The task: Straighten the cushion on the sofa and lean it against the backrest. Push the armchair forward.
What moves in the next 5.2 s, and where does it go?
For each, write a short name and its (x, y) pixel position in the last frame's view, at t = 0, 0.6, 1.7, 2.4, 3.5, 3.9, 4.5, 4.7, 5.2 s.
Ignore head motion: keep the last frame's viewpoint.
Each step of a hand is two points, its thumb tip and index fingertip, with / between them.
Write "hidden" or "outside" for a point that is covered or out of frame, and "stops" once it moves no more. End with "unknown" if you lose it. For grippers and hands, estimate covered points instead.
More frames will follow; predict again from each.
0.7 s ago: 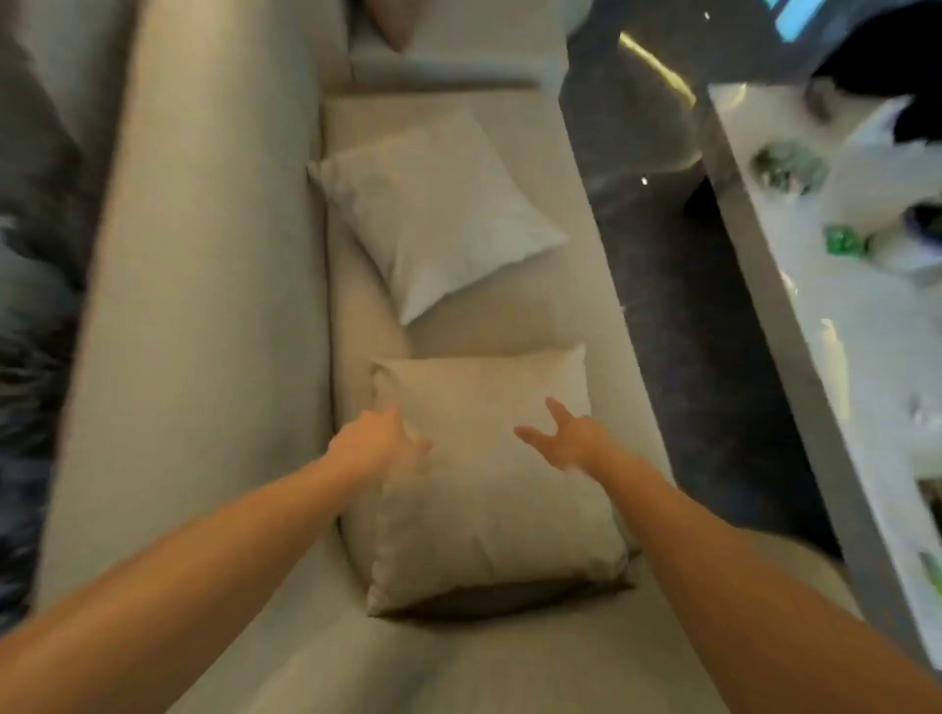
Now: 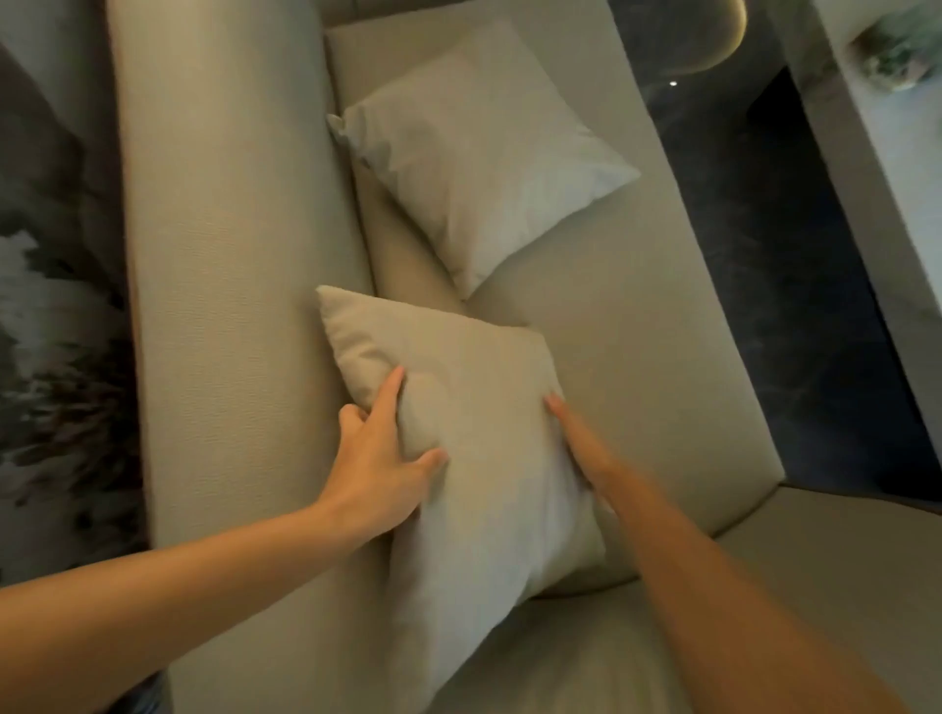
beige square cushion: (464, 471) (458, 462) hidden hidden (442, 555) stops
light grey square cushion: (478, 155) (478, 155) (376, 19) outside (355, 26) stops
beige curved sofa section: (515, 383) (515, 383) (515, 383) (515, 383) (515, 383) (559, 544) outside outside (485, 614)
left hand: (441, 446)/(392, 362) (417, 325)/(378, 333) (360, 13)/outside (328, 57)/(316, 38) (339, 691)/(291, 639) outside outside outside/(274, 683) (268, 641)/(208, 585)
right hand: (544, 404)/(548, 402) (544, 331)/(537, 347) (388, 94)/(379, 108) (336, 100)/(338, 121) outside/(636, 701) outside outside outside/(559, 688) (454, 707)/(477, 601)

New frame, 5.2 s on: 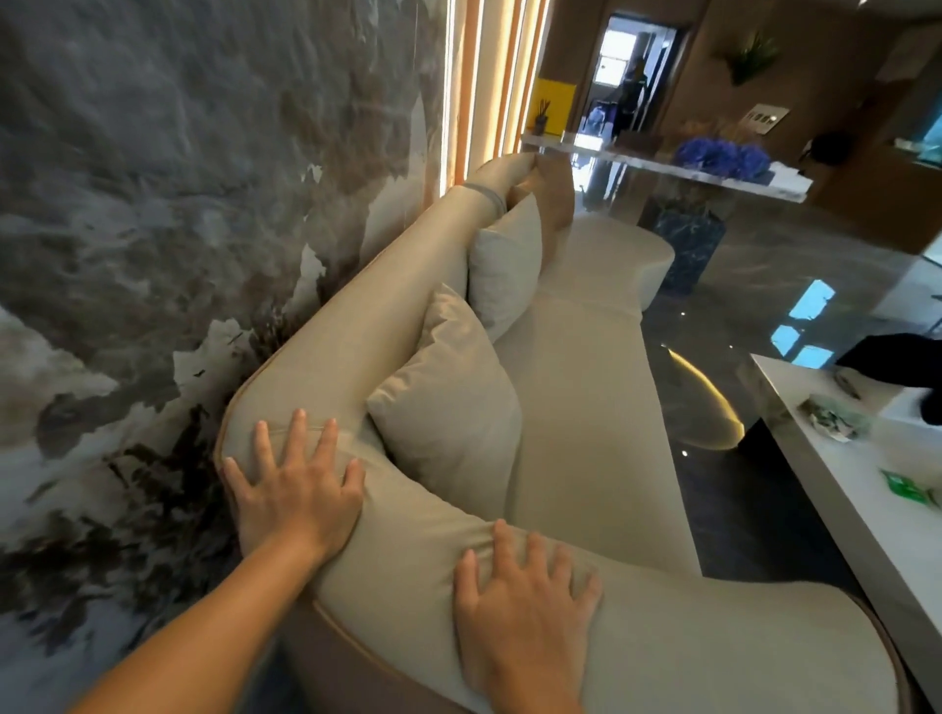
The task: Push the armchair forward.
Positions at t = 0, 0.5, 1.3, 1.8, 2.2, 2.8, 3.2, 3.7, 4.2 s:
right hand: (469, 551)/(501, 511) (478, 589)/(505, 538) unknown

